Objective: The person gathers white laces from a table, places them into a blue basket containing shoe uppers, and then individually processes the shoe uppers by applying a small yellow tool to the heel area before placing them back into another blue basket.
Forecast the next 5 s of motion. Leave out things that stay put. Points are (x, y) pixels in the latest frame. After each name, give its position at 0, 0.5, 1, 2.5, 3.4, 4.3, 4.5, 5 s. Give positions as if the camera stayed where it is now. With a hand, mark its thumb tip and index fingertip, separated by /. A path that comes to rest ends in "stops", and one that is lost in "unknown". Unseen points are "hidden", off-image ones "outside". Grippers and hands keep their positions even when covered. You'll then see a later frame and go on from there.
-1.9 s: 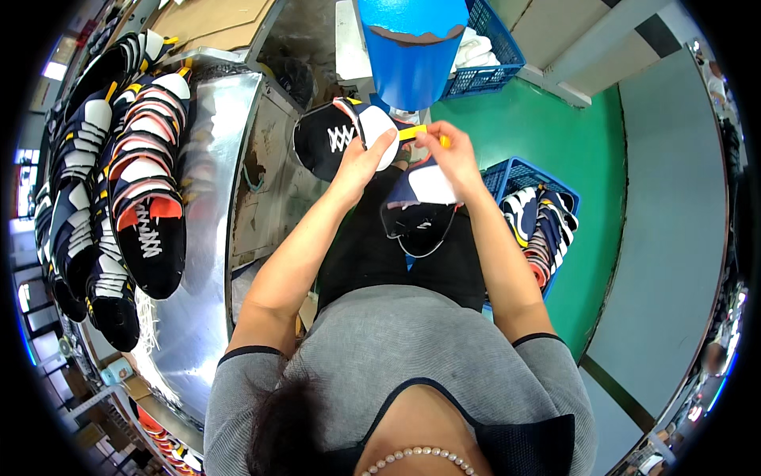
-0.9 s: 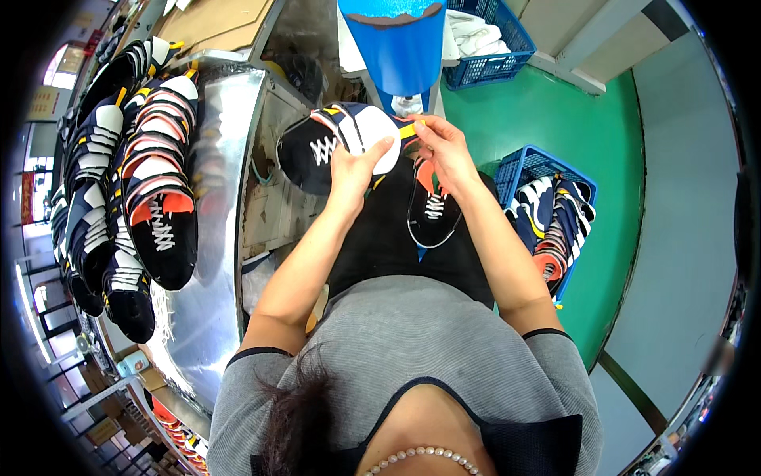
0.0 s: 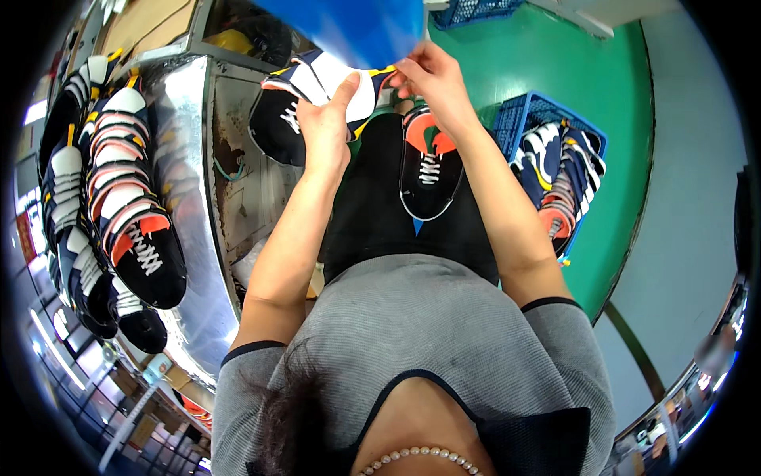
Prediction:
small stack of navy, white and black shoe uppers: (314, 105) (352, 103) (187, 294) (158, 293) stops
small stack of orange-lined shoe uppers: (430, 161) (430, 161) (433, 158) (435, 164) (423, 134) (408, 123) (418, 127) (313, 90)
left hand: (356, 77)/(341, 62) (335, 61)/(352, 56) (183, 306)/(179, 270) (152, 240)/(143, 245) (451, 152)/(456, 140) (347, 55)/(365, 53) (305, 105)/(321, 95) (355, 93)/(346, 82)
right hand: (399, 59)/(398, 61) (385, 40)/(384, 44) (433, 123)/(431, 98) (455, 135)/(480, 99) (506, 119)/(497, 108) (405, 51)/(402, 56) (467, 65)/(458, 69) (391, 77)/(392, 78)

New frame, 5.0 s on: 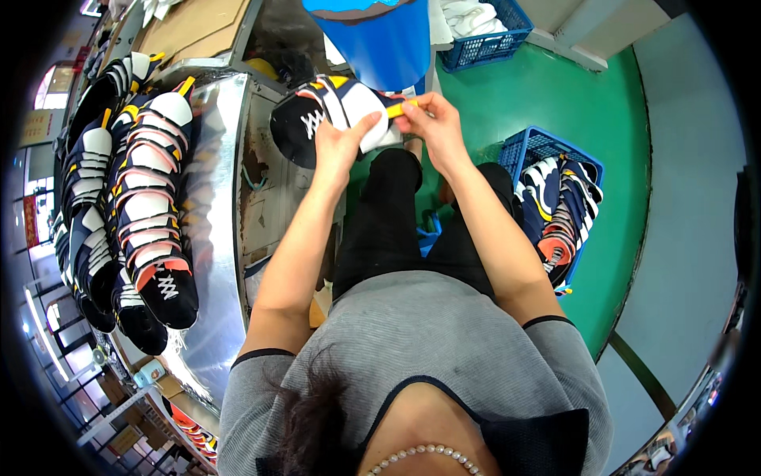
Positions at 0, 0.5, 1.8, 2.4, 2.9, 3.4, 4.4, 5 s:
small stack of orange-lined shoe uppers: (335, 119) (364, 144) (511, 228) (511, 228) (511, 228) (511, 228) (511, 228) hidden
long nested stack of shoe uppers: (568, 220) (568, 220) (573, 229) (565, 225) (560, 230) (617, 246) (409, 224) (412, 225)
left hand: (376, 116)/(368, 107) (324, 110)/(343, 106) (497, 191)/(508, 179) (565, 248)/(551, 266) (558, 241)/(558, 244) (607, 231)/(604, 234) (408, 192)/(420, 209) (340, 180)/(357, 158)
right hand: (406, 105)/(407, 106) (431, 90)/(426, 95) (537, 259)/(544, 256) (569, 214)/(587, 185) (569, 216)/(585, 199) (644, 246)/(659, 246) (451, 192)/(471, 177) (400, 133)/(399, 111)

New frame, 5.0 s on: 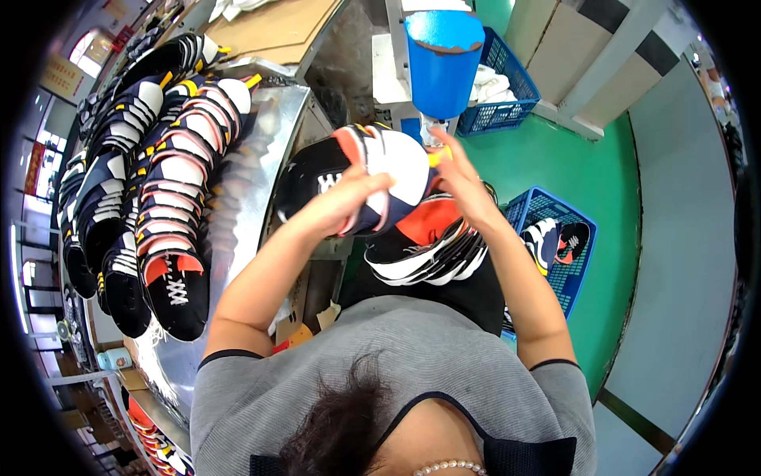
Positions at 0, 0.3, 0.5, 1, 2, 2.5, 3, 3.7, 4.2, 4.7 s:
long nested stack of shoe uppers: (430, 238) (430, 238) (430, 238) (430, 238) (430, 238) (430, 238) (426, 237) (444, 246) (465, 239) (465, 239)
small stack of navy, white and black shoe uppers: (359, 178) (372, 181) (369, 166) (416, 164) (383, 136) (388, 147) (355, 176) (167, 301) (175, 315) (175, 315)
small stack of navy, white and black shoe uppers: hidden hidden hidden hidden hidden hidden hidden hidden (381, 210) (387, 189)
left hand: (389, 178)/(399, 169) (354, 158)/(367, 159) (397, 157)/(399, 159) (414, 128)/(418, 129) (410, 128)/(410, 121) (412, 139)/(406, 129) (350, 163)/(353, 155) (173, 250)/(163, 248) (410, 181)/(418, 175) (361, 156)/(368, 158)
right hand: (435, 156)/(432, 143) (418, 158)/(422, 154) (406, 163)/(417, 155) (445, 131)/(442, 137) (442, 135)/(443, 139) (444, 133)/(441, 135) (434, 220)/(443, 189) (471, 209)/(478, 182) (426, 200)/(457, 158) (448, 159)/(447, 156)

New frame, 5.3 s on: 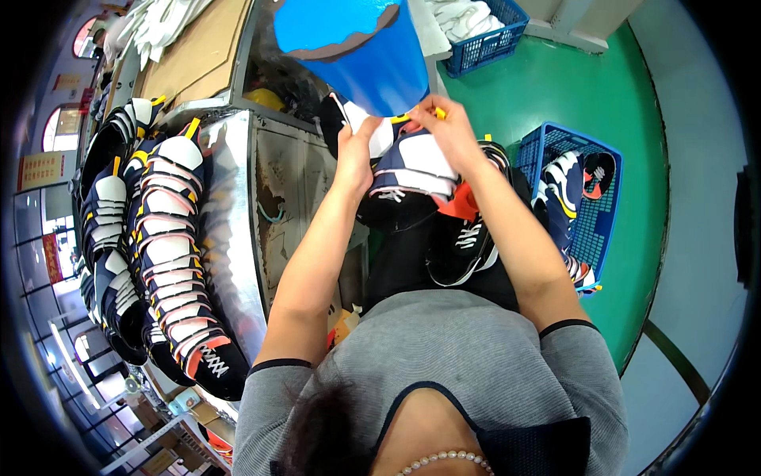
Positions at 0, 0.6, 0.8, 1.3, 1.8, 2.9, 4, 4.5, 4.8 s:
small stack of navy, white and black shoe uppers: (392, 161) (362, 193) (357, 193) (333, 166) (340, 161) (328, 172) (222, 390) stops
navy, white and black shoe upper: hidden hidden hidden (432, 180) (456, 191) (432, 175) (365, 210) (344, 137) (385, 156)
left hand: (376, 114)/(383, 110) (388, 195)/(378, 178) (392, 194)/(379, 171) (370, 157)/(358, 140) (373, 163)/(360, 140) (305, 143)/(324, 129) (288, 298)/(286, 284) (381, 125)/(387, 120) (369, 109)/(384, 104)
right hand: (414, 112)/(415, 117) (447, 122)/(433, 139) (437, 125)/(423, 141) (413, 144)/(438, 126) (432, 157)/(449, 124) (447, 83)/(446, 87) (408, 149)/(401, 145) (415, 114)/(418, 113) (439, 108)/(443, 102)

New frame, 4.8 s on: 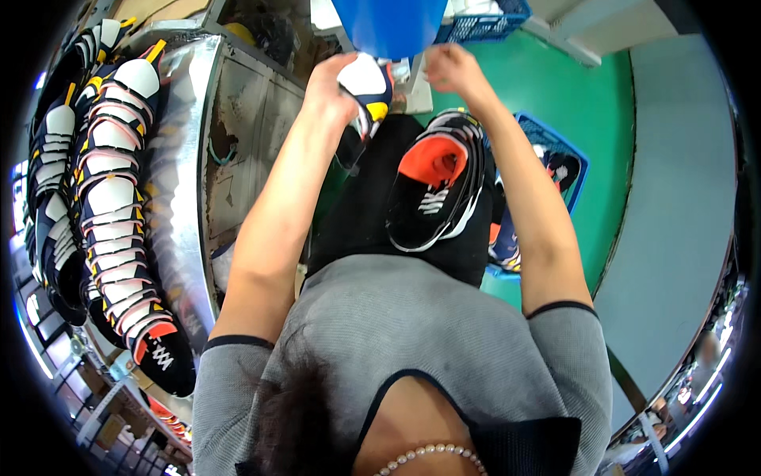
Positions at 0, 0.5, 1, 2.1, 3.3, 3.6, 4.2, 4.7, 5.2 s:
long nested stack of shoe uppers: (435, 184) (444, 179) (430, 195) (464, 162) stops
navy, white and black shoe upper: (363, 105) (174, 362) (172, 365) (177, 368) stops
small stack of navy, white and black shoe uppers: hidden hidden hidden (343, 149) (352, 109) (327, 167) (325, 99) (345, 109) (338, 159)
left hand: (352, 54)/(370, 53) (170, 357)/(161, 331) (152, 318)/(156, 316) (375, 141)/(384, 141) (322, 57)/(324, 52) (379, 157)/(372, 139) (363, 77)/(356, 61) (307, 61)/(304, 54) (326, 149)/(320, 131)
right hand: (426, 69)/(430, 64) (465, 139)/(459, 118) (478, 138)/(480, 106) (427, 104)/(422, 102) (483, 78)/(463, 80) (424, 104)/(409, 105) (395, 75)/(399, 76) (463, 72)/(451, 78) (429, 144)/(410, 142)

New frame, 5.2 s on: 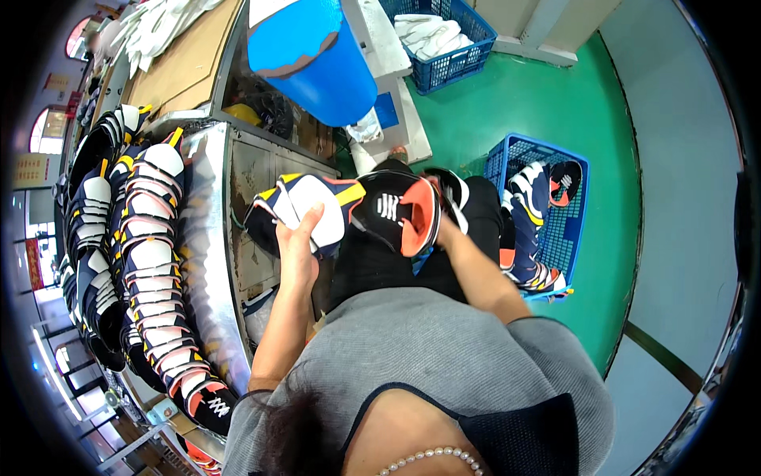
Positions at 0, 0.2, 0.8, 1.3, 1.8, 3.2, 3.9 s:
long nested stack of shoe uppers: (452, 196) (452, 196) (452, 196) (452, 196) (452, 196) (442, 191) (400, 193)
small stack of navy, white and black shoe uppers: (339, 214) (342, 218) (320, 204) (310, 201) (294, 190) (248, 450) (223, 436)
left hand: (318, 205)/(313, 192) (311, 208)/(307, 195) (355, 199)/(335, 181) (319, 206)/(307, 191) (337, 174)/(320, 161) (221, 423)/(217, 424) (221, 391)/(212, 388)
right hand: (422, 187)/(407, 189) (412, 197)/(400, 198) (413, 133)/(404, 143) (401, 145)/(394, 139) (359, 150)/(361, 145) (451, 178)/(456, 165) (441, 171)/(452, 153)

